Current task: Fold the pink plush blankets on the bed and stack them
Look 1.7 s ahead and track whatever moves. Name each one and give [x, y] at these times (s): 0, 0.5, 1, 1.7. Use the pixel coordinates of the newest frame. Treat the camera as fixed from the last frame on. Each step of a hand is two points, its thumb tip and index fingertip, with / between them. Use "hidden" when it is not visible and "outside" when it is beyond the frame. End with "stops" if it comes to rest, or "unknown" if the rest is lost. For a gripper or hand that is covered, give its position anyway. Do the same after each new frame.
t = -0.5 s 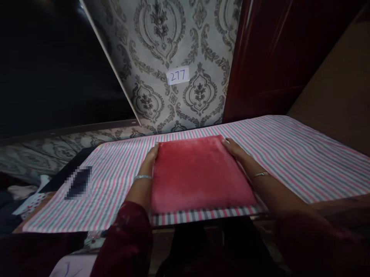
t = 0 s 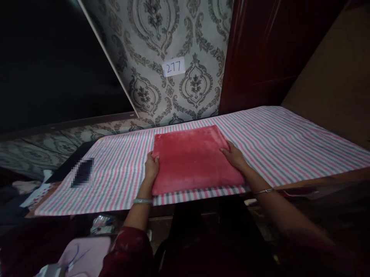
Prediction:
left hand: [158, 156]/[153, 151] [160, 167]/[152, 160] [159, 149]/[155, 144] [175, 140]/[170, 137]
right hand: [219, 148]/[224, 140] [225, 160]/[230, 148] [215, 144]/[217, 132] [198, 137]/[200, 133]

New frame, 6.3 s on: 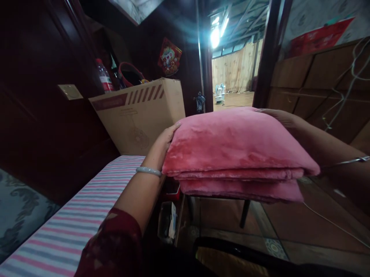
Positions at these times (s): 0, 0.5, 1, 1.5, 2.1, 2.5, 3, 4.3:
folded pink plush blanket: [238, 145] [214, 154] [227, 159] [227, 159] hidden hidden hidden hidden
left hand: [183, 123]/[185, 124] [176, 130]/[176, 133] [168, 133]/[171, 136] [154, 165]/[155, 163] outside unknown

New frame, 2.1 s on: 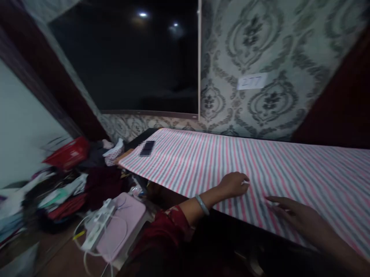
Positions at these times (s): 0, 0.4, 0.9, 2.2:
dark smartphone: [147, 148] [147, 148] [148, 147] [177, 136]
left hand: [248, 186]/[250, 183] [170, 161]/[167, 152] [151, 155]/[138, 149] [177, 141]/[169, 138]
right hand: [270, 204]/[263, 199] [245, 175]/[243, 176] [246, 176]/[244, 177] [249, 171]/[243, 168]

